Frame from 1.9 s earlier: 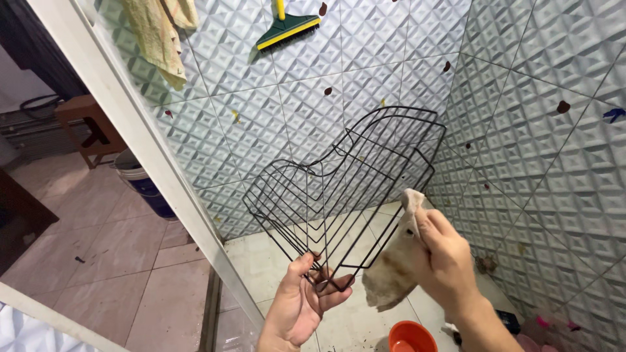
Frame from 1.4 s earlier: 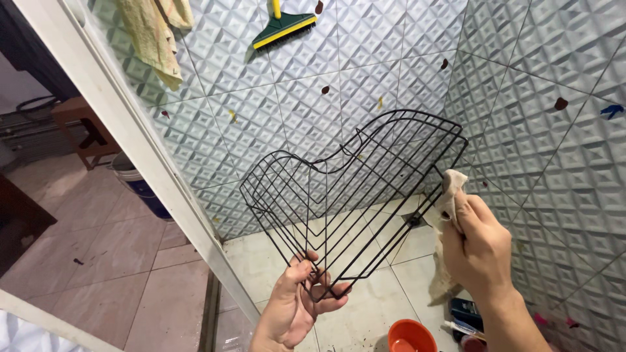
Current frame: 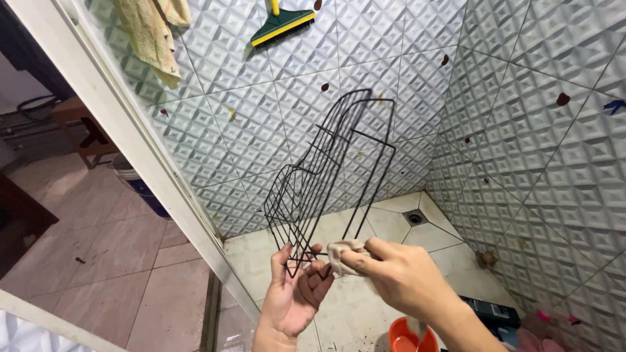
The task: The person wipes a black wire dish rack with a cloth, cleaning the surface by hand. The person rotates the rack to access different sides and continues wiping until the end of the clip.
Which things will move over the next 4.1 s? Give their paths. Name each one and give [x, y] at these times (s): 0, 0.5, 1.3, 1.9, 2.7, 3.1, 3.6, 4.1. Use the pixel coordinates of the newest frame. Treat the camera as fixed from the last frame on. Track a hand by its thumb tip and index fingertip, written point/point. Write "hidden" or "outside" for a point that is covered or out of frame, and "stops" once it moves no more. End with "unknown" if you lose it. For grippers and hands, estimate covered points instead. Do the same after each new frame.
black wire rack: [328, 181] [342, 191] [357, 217] [363, 230] [358, 253] [354, 224] [371, 175] [366, 170]
stained beige cloth: [350, 260] [394, 253] [446, 240] [417, 226] [373, 241] [362, 240] [366, 209] [391, 225]
left hand: [284, 247]/[318, 250] [292, 248]/[327, 260] [288, 254]/[324, 257] [311, 258]/[339, 262] [387, 298]/[345, 236] [359, 269]/[343, 230] [353, 225]/[340, 193] [353, 229]/[341, 200]
right hand: [367, 271]/[343, 254] [395, 241]/[380, 221] [463, 232]/[448, 196] [431, 225]/[424, 206] [372, 250]/[368, 229] [369, 247]/[359, 225] [376, 217]/[363, 189] [387, 228]/[381, 186]

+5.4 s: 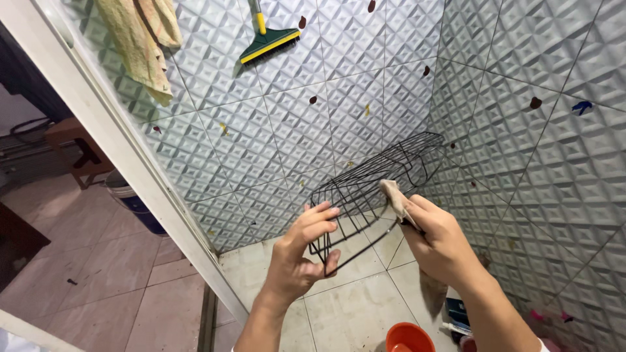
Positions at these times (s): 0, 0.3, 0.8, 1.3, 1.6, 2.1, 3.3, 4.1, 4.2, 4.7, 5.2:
black wire rack: [370, 186] [359, 182] [350, 172] [346, 171] [351, 173] [369, 174] [364, 193] [347, 210] [349, 209] [362, 194] [369, 183]
stained beige cloth: [403, 213] [418, 255] [431, 264] [391, 235] [394, 233] [403, 241] [461, 242] [471, 236] [471, 231] [460, 227] [436, 232]
left hand: [339, 254]/[334, 226] [342, 262]/[339, 233] [333, 248]/[336, 233] [333, 255]/[339, 241] [327, 246]/[330, 232] [332, 251]/[324, 229] [310, 260]/[303, 232] [269, 246]/[265, 217] [270, 242]/[264, 219] [277, 233]/[274, 206] [285, 219]/[279, 198]
right hand: [401, 224]/[396, 215] [414, 235]/[393, 206] [426, 244]/[403, 215] [408, 250]/[376, 219] [410, 253]/[382, 218] [397, 229]/[388, 226] [461, 200]/[460, 156] [466, 190]/[461, 174] [471, 186]/[464, 173] [489, 182]/[468, 183] [456, 189]/[440, 180]

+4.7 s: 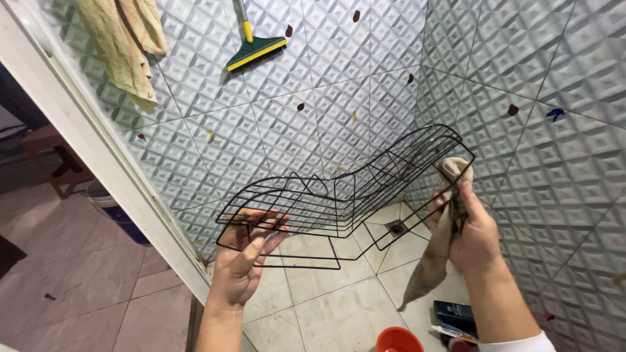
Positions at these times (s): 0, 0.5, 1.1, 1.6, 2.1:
black wire rack: [347, 200] [353, 189] [350, 175] [331, 161] [322, 163]
stained beige cloth: [442, 230] [419, 235] [417, 249] [394, 244] [373, 256]
left hand: [263, 241]/[259, 214] [271, 227]/[265, 206] [264, 225]/[262, 205] [258, 220]/[256, 206] [261, 224]/[276, 222]
right hand: [469, 186]/[449, 187] [438, 194]/[423, 185] [435, 200]/[416, 193] [401, 219]/[392, 213] [387, 231]/[380, 211]

